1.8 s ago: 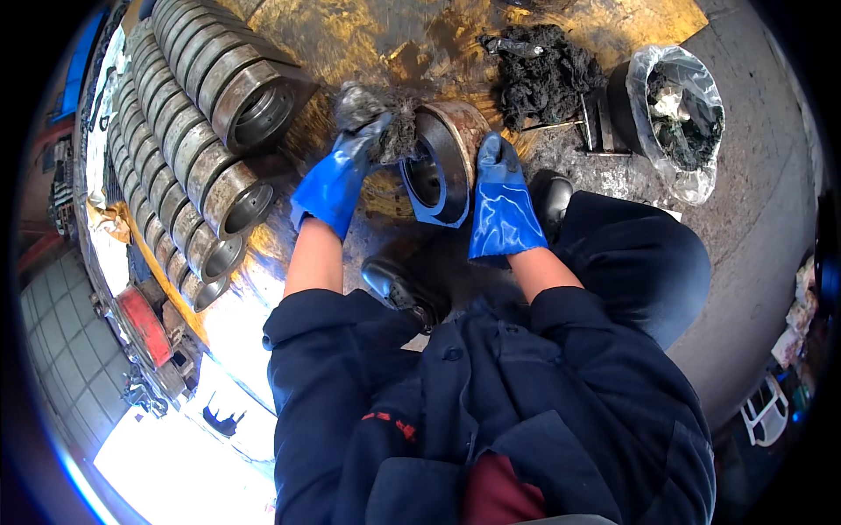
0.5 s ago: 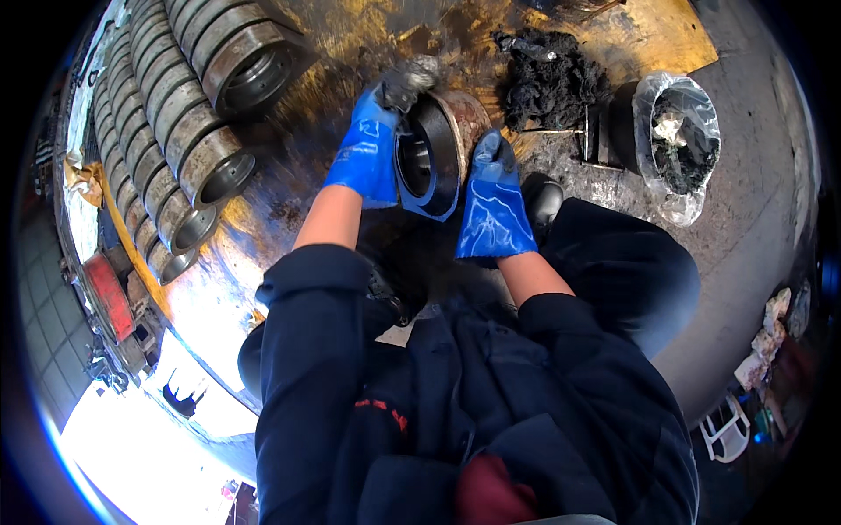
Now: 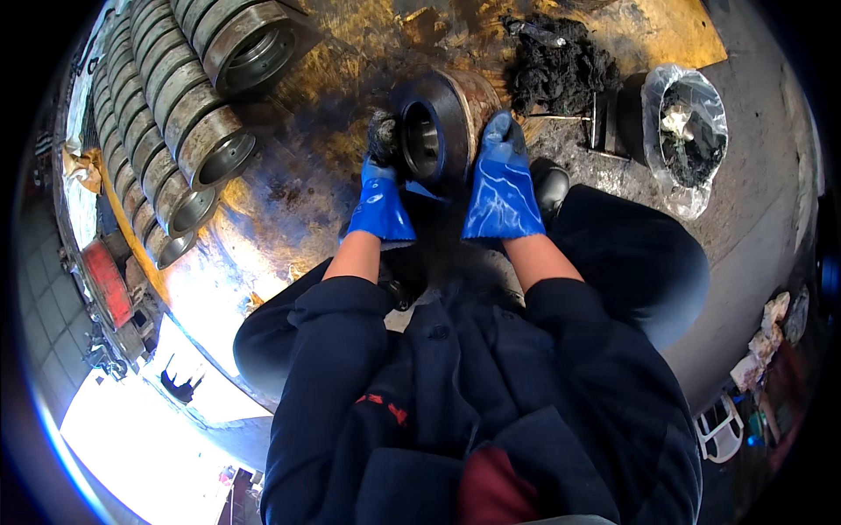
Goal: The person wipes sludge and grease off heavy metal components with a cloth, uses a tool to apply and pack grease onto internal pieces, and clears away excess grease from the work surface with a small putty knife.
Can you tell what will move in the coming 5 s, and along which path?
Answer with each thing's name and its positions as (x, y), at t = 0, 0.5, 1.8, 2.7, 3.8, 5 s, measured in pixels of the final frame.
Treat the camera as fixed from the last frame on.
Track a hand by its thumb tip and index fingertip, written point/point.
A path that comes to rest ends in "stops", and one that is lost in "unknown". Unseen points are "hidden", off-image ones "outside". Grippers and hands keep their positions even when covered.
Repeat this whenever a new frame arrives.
rusty steel bearing housing: (444, 129) (433, 116) (438, 129) (435, 129) (393, 141) (397, 144)
grey wad of wiping rag: (382, 135) (387, 176) (390, 176) (398, 162) (277, 129) (260, 229)
left hand: (398, 146)/(391, 137) (397, 198)/(393, 181) (407, 166)/(407, 169) (402, 169)/(405, 162) (306, 138)/(308, 127) (202, 212)/(193, 207)
right hand: (496, 119)/(492, 126) (481, 111)/(478, 117) (482, 112)/(483, 117) (484, 113)/(485, 116) (419, 121)/(406, 129) (487, 27)/(485, 33)

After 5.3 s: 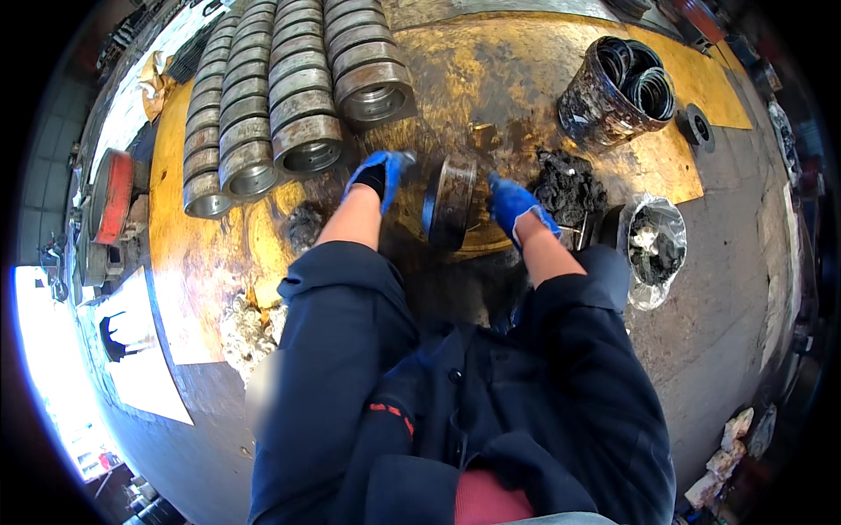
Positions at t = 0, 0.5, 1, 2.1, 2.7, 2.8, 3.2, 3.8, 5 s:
rusty steel bearing housing: (449, 202) (437, 200) (402, 158) (370, 128) (381, 122) (383, 121) (381, 126) (383, 124) (368, 130)
left hand: (396, 162)/(391, 172) (420, 180)/(435, 188) (404, 126)/(390, 141) (311, 141)/(303, 145) (355, 138)/(348, 101) (355, 138)/(349, 101) (349, 134)/(345, 109) (345, 125)/(347, 98) (351, 421)/(350, 421)
right hand: (474, 179)/(471, 186) (454, 171)/(441, 192) (428, 151)/(402, 149) (429, 154)/(429, 162) (397, 143)/(408, 133) (399, 140)/(409, 133) (400, 137)/(409, 132) (399, 139)/(408, 134) (640, 345)/(630, 349)

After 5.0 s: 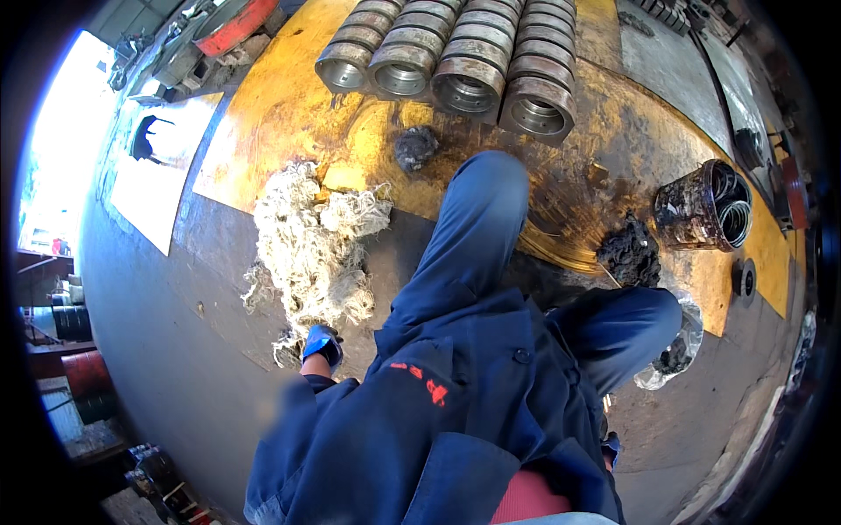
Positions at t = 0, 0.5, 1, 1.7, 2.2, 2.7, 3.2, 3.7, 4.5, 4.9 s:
thin T-shaped metal tool: (610, 274) (610, 274) (610, 274) (610, 274) (619, 294) (608, 162) (576, 132) (558, 116) hidden hidden
black greasy rag clump: hidden hidden hidden hidden hidden hidden hidden (604, 247) (629, 144) (637, 172)
left hand: (335, 331)/(333, 331) (323, 301)/(323, 306) (362, 70)/(363, 76) (578, 127)/(570, 118) (558, 124)/(546, 117) (602, 152)/(609, 148) (570, 136)/(566, 133) (565, 115)/(556, 122) (620, 146)/(624, 148) (604, 180)/(611, 178)
right hand: (617, 425)/(605, 425) (611, 397)/(610, 396) (592, 394)/(590, 397) (608, 302)/(612, 308) (612, 306)/(613, 309) (627, 201)/(627, 196) (620, 167)/(626, 157) (592, 252)/(613, 241) (639, 157)/(646, 127) (622, 182)/(625, 166)

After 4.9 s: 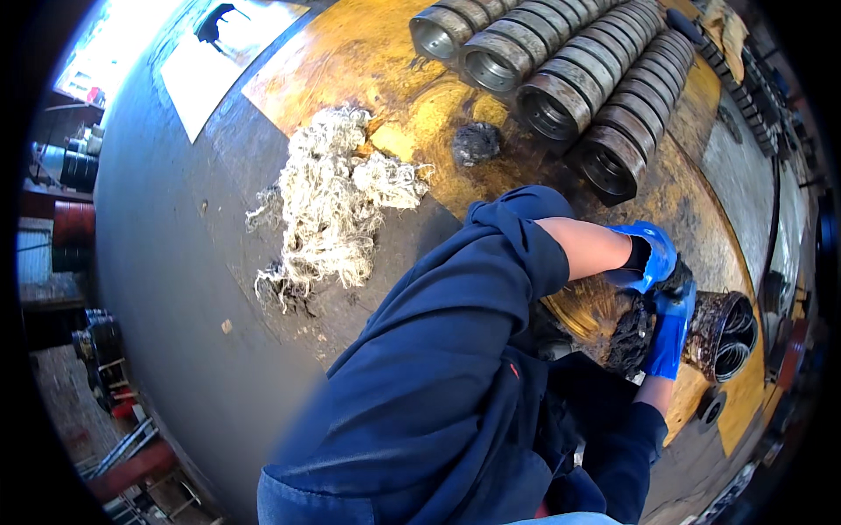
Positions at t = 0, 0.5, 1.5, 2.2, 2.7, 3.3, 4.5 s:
thin T-shaped metal tool: hidden hidden (678, 227) hidden hidden (664, 227) (530, 113)
black greasy rag clump: (675, 277) (684, 277) (691, 266) (651, 223) (669, 259) (684, 298) (685, 297)
left hand: (646, 277)/(653, 277) (643, 273)/(651, 271) (651, 226)/(648, 231) (654, 204)/(651, 188) (664, 234)/(656, 221) (674, 195)/(657, 196) (497, 135)/(491, 131)
right hand: (658, 278)/(668, 265) (670, 262)/(672, 252) (672, 262)/(677, 248) (641, 241)/(643, 237) (647, 270)/(649, 263) (687, 285)/(692, 274) (684, 284)/(684, 277)

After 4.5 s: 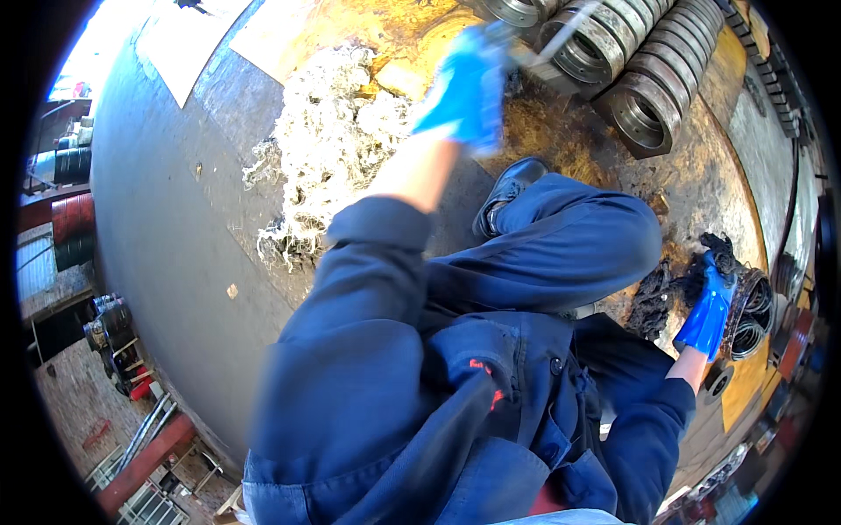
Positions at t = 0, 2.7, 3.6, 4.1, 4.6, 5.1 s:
thin T-shaped metal tool: (552, 50) (271, 221) (390, 205) stops
black greasy rag clump: (707, 262) (685, 270) (686, 283) (688, 302) (682, 290) (683, 290)
bundle of white cotton waste: (331, 151) (331, 151) (331, 151) (331, 151) (347, 126) (339, 128)
left hand: (516, 72)/(507, 67) (262, 191)/(258, 200) (310, 262)/(310, 273) (368, 177)/(360, 168) (342, 144)/(351, 143) (315, 188)/(318, 171)
right hand: (706, 248)/(707, 241) (684, 270)/(694, 263) (684, 277)/(694, 272) (685, 288)/(689, 282) (670, 285)/(677, 275) (673, 281)/(678, 271)

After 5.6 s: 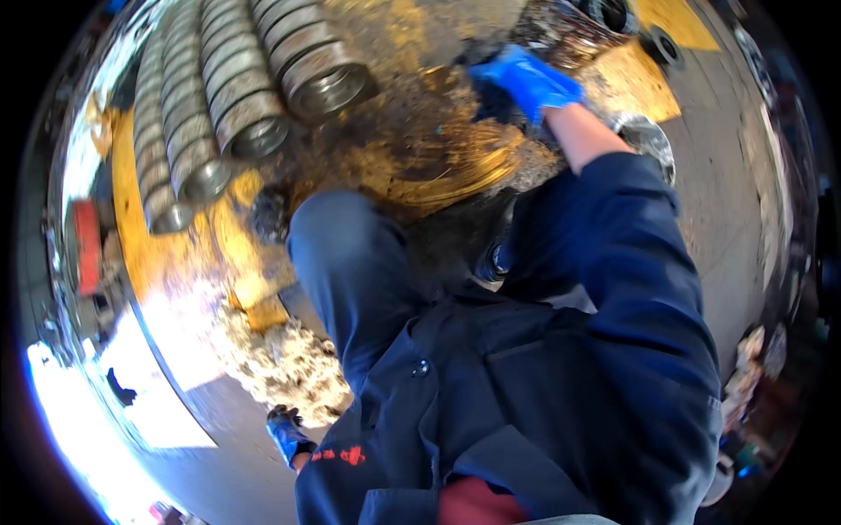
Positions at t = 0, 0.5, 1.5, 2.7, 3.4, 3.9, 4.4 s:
black greasy rag clump: (489, 81) (420, 51) (453, 124) stops
flat steel scraper with T-handle: hidden hidden (563, 174) (563, 177) (424, 41) (353, 76) (346, 84)
left hand: (280, 402)/(276, 400) (198, 104)/(200, 97) (332, 63)/(323, 50) (335, 91)/(332, 71) (385, 96)/(390, 95) (365, 111)/(356, 110) (334, 98)/(325, 109)
right hand: (463, 78)/(465, 66) (468, 75)/(474, 68) (570, 267)/(569, 272) (570, 212)/(567, 209) (444, 38)/(432, 45) (346, 94)/(339, 92) (361, 99)/(347, 101)

